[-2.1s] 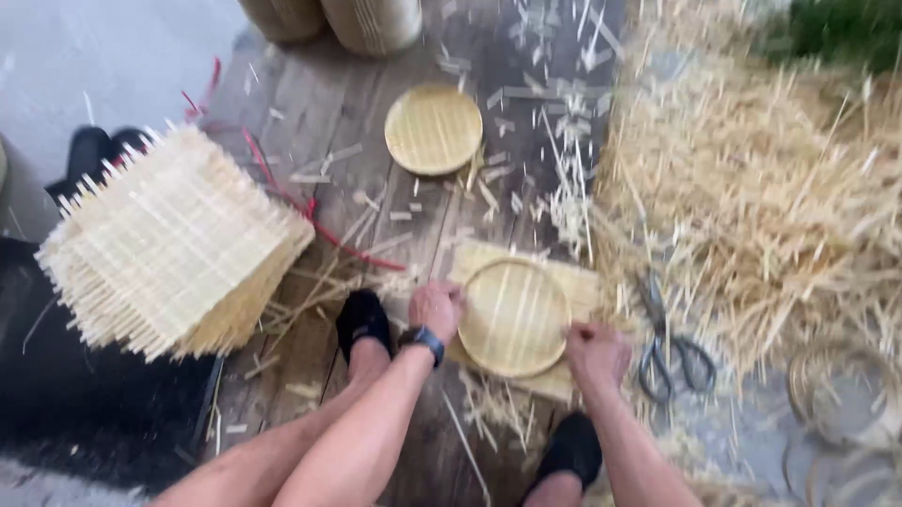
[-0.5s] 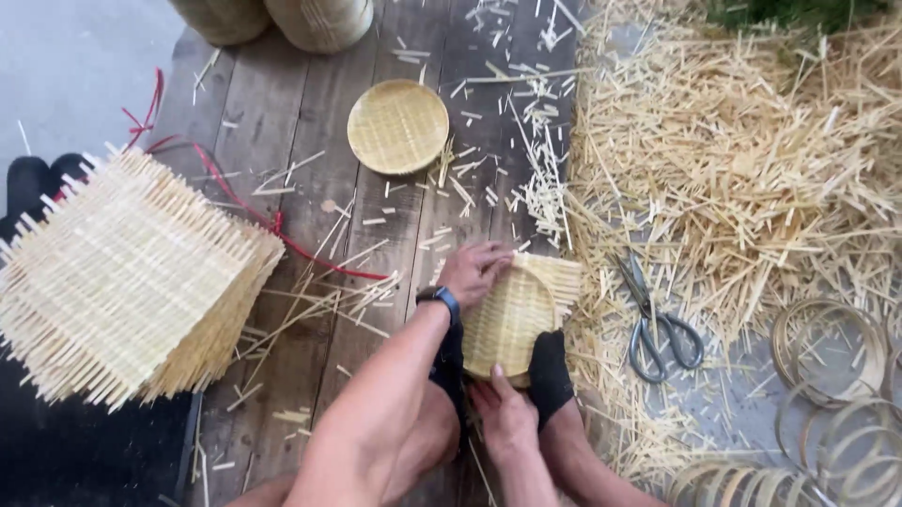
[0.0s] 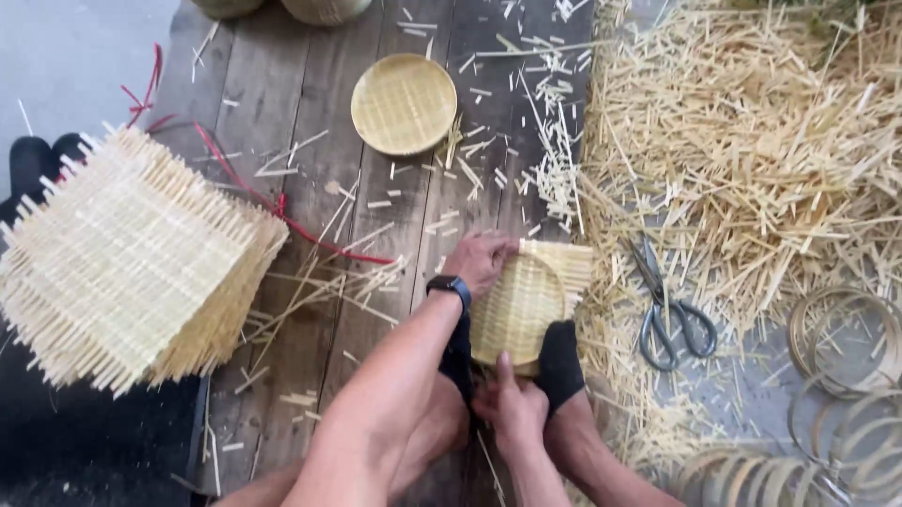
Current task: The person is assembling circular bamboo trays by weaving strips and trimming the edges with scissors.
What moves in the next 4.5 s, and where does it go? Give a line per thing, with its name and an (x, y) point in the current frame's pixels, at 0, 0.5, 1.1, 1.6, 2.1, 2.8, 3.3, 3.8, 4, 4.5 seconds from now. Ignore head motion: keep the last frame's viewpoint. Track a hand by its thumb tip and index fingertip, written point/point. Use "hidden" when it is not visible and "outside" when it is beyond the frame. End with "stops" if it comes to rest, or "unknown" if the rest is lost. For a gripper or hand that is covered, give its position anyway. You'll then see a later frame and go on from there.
metal scissors: (667, 307) (667, 307) (667, 307) (667, 307) (667, 307) (672, 370) (642, 337) (643, 324) (634, 324) (636, 327)
round wooden mold: hidden hidden hidden hidden (516, 339) (535, 323) (536, 329) stops
woven bamboo mat: (521, 307) (521, 341) (511, 326) (511, 331) (530, 342) (539, 326) stops
bamboo rim hoop: (517, 310) (519, 343) (511, 329) (512, 332) hidden hidden hidden hidden hidden hidden
left hand: (510, 254)/(516, 252) (508, 271)/(518, 267) (507, 260)/(512, 262) (519, 272)/(513, 258) (499, 387)/(514, 378) (548, 363)/(565, 301) (546, 365)/(546, 288) (558, 354)/(546, 281) (554, 360)/(553, 287) (558, 358)/(557, 288)
right hand: (506, 369)/(497, 380) (515, 388)/(508, 406) (533, 279)/(544, 281) (569, 260)/(560, 264) (696, 380)/(700, 374) (630, 370)/(652, 361) (629, 339)/(649, 334) (621, 339)/(646, 329) (628, 336)/(645, 332) (630, 339)/(650, 338)

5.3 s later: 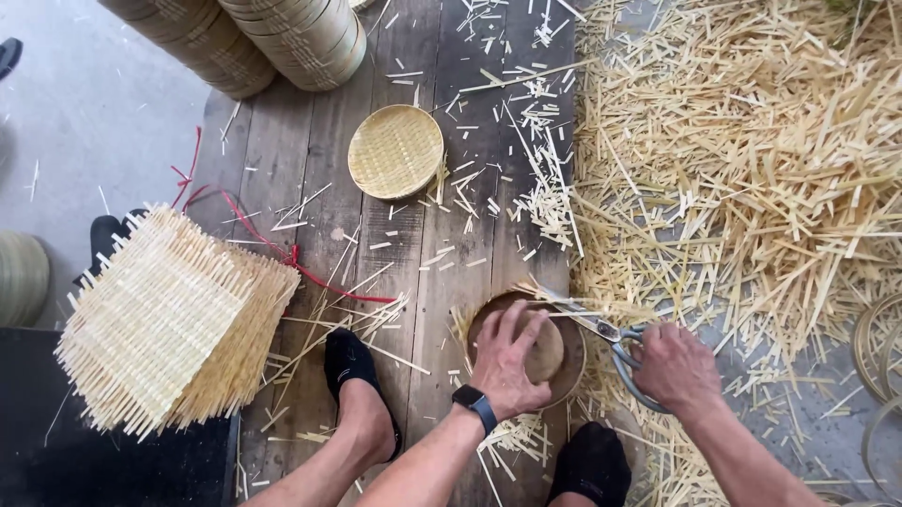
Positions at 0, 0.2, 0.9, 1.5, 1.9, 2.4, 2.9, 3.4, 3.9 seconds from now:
metal scissors: (616, 337) (624, 336) (626, 338) (616, 333) (611, 335) (676, 318) stops
round wooden mold: (527, 348) (527, 345) (521, 340) (531, 345) (531, 356) (520, 357) (526, 371) (528, 365) (523, 352)
left hand: (547, 384)/(535, 309) (556, 377)/(521, 302) (546, 381)/(539, 306) (546, 391)/(559, 322) (515, 412)/(571, 358) (532, 307)/(518, 290) (521, 294)/(508, 289) (480, 350)/(472, 349) (488, 378)/(494, 376)
right hand: (628, 354)/(657, 346) (621, 356)/(657, 341) (635, 354)/(658, 349) (632, 357)/(659, 342) (624, 355)/(655, 339) (628, 364)/(648, 342) (578, 367)/(586, 369) (582, 386)/(580, 395) (564, 390)/(568, 394)

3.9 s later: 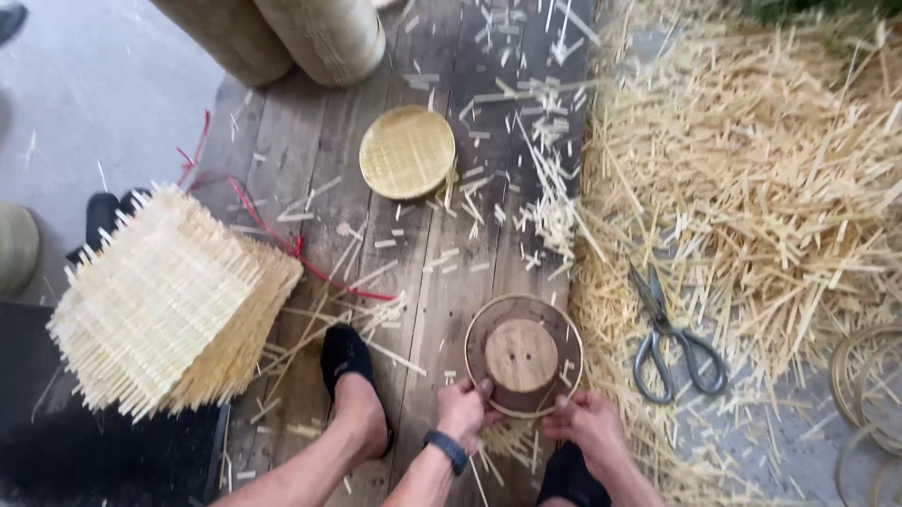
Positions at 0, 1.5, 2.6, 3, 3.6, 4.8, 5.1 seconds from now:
round wooden mold: (523, 356) (665, 399) (617, 397) (552, 350) (561, 347) hidden hidden
bamboo rim hoop: (523, 356) (418, 153) (418, 150) (414, 159) stops
woven bamboo mat: (156, 299) (156, 299) (156, 299) (156, 299) (144, 298) (517, 347) (527, 365)
bamboo rim hoop: hidden hidden hidden hidden hidden outside (895, 422)
left hand: (487, 379)/(493, 378) (422, 211)/(436, 199) (415, 202)/(428, 191) (366, 213)/(350, 174) (158, 294)/(151, 290) (433, 321)/(412, 304) (381, 301)/(364, 292)
right hand: (561, 396)/(564, 401) (672, 417)/(689, 391) (619, 425)/(636, 380) (586, 362)/(571, 348) (622, 378)/(629, 363) (751, 379)/(781, 379) (819, 446)/(828, 444)

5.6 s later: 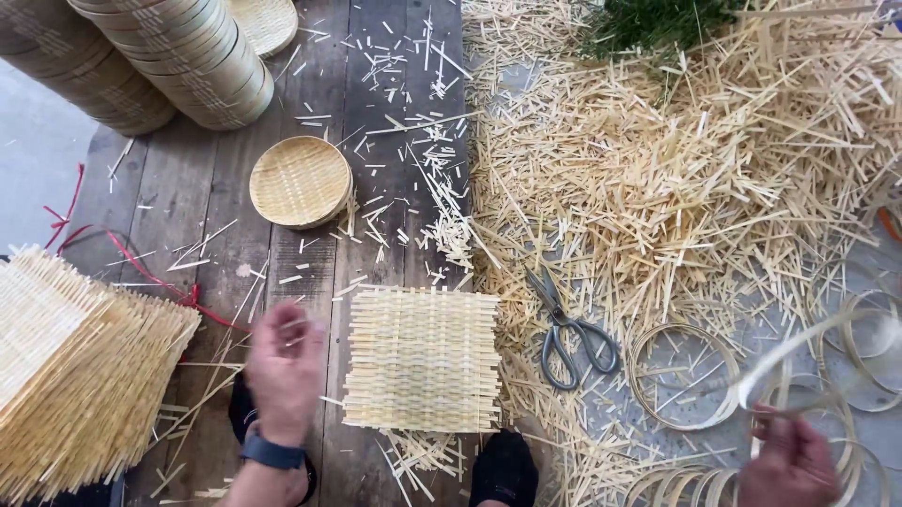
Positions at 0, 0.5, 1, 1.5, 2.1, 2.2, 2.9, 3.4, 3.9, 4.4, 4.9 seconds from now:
bamboo rim hoop: (820, 363) (558, 379) (493, 390) (476, 393) (435, 381) (427, 370) (436, 353) (443, 357) (442, 354) (439, 364) (442, 355)
left hand: (325, 325)/(306, 307) (487, 342)/(508, 339) (473, 331)/(479, 393) (409, 325)/(421, 343) (363, 312)/(386, 321) (357, 309)/(378, 320) (390, 344)/(386, 337) (394, 346)/(388, 340) (395, 346)/(389, 339) (410, 321)/(405, 318) (442, 302)/(440, 298)
right hand: (776, 417)/(770, 419) (625, 404)/(633, 375) (488, 395)/(479, 380) (564, 346)/(538, 364) (518, 339)/(518, 333) (507, 334)/(512, 323) (497, 345)/(506, 332) (500, 343)/(506, 337) (500, 345)/(508, 337) (473, 371)/(479, 387) (440, 414)/(440, 435)

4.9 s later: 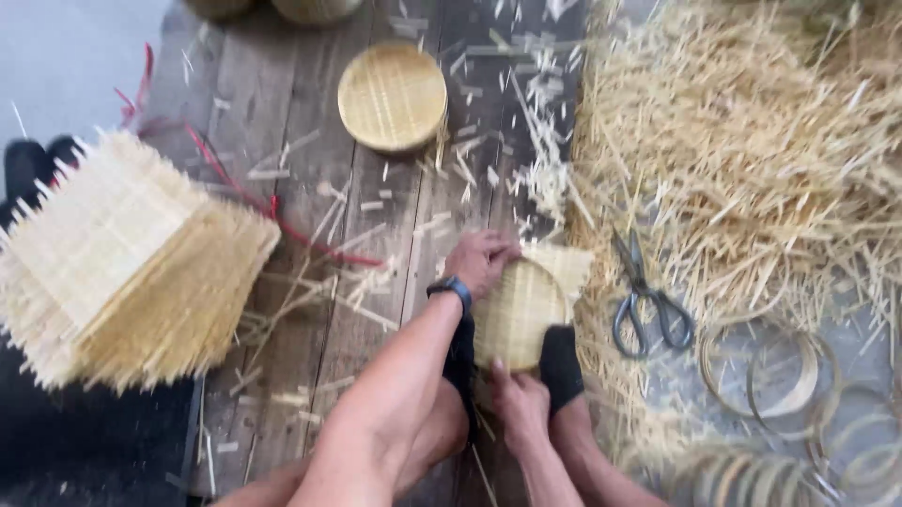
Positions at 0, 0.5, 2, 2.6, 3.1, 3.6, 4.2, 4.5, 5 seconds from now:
metal scissors: (643, 296) (643, 296) (655, 312) (633, 362) (604, 325) (625, 316) (601, 315) (603, 318) (608, 319)
round wooden mold: hidden hidden (502, 317) (511, 329) (512, 318) (512, 317) (520, 319) stops
woven bamboo mat: (521, 307) (521, 303) (527, 325) (538, 324) (534, 316) (530, 317) (539, 312) stops
left hand: (519, 258)/(515, 253) (511, 253)/(510, 253) (483, 365)/(498, 343) (531, 369)/(547, 302) (526, 350)/(528, 283) (508, 364)/(544, 302) (536, 353)/(517, 277) (533, 359)/(531, 284) (531, 366)/(541, 286)
right hand: (499, 368)/(495, 388) (510, 362)/(509, 379) (644, 352)/(680, 331) (612, 369)/(636, 355) (618, 336)/(628, 328) (622, 336)/(644, 335) (600, 337)/(627, 319) (605, 343)/(626, 338) (600, 344)/(634, 333)

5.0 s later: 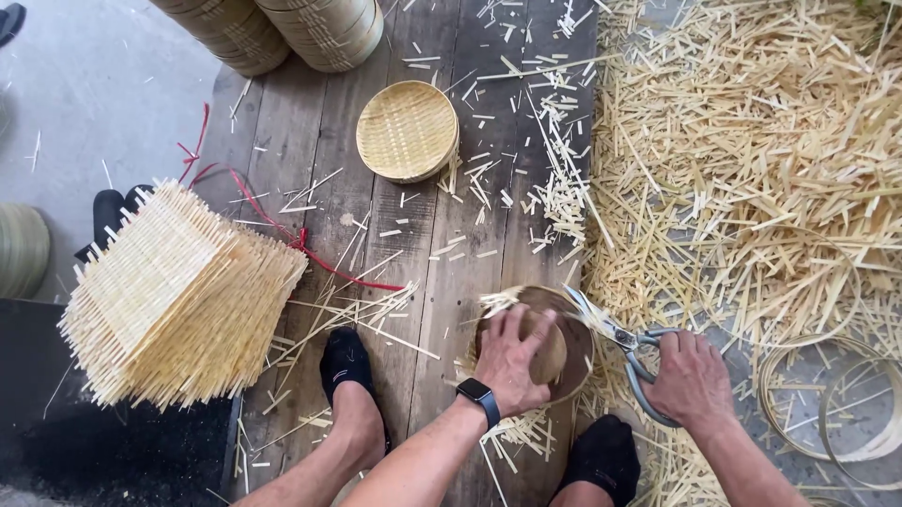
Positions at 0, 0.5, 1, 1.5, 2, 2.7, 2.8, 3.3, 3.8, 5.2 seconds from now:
metal scissors: (629, 341) (627, 338) (621, 338) (626, 340) (636, 344) (627, 334) (634, 342) (645, 323) (685, 324) (685, 324)
round wooden mold: (534, 344) (542, 346) (541, 345) (534, 342) (534, 342) (538, 349) (530, 346) (527, 348) (533, 372) (529, 358)
left hand: (545, 392)/(551, 308) (549, 385)/(543, 304) (552, 382)/(551, 304) (532, 393)/(567, 324) (547, 382)/(560, 308) (551, 395)/(573, 322) (532, 394)/(569, 327) (526, 403)/(570, 337) (536, 297)/(525, 313) (489, 372)/(494, 374)
right hand: (627, 367)/(667, 353) (631, 366)/(670, 344) (635, 351)/(666, 350) (643, 355)/(670, 355) (655, 363)/(674, 358) (641, 362)/(665, 344) (651, 365)/(669, 353) (648, 350)/(678, 359) (577, 352)/(582, 342) (566, 405)/(562, 406)

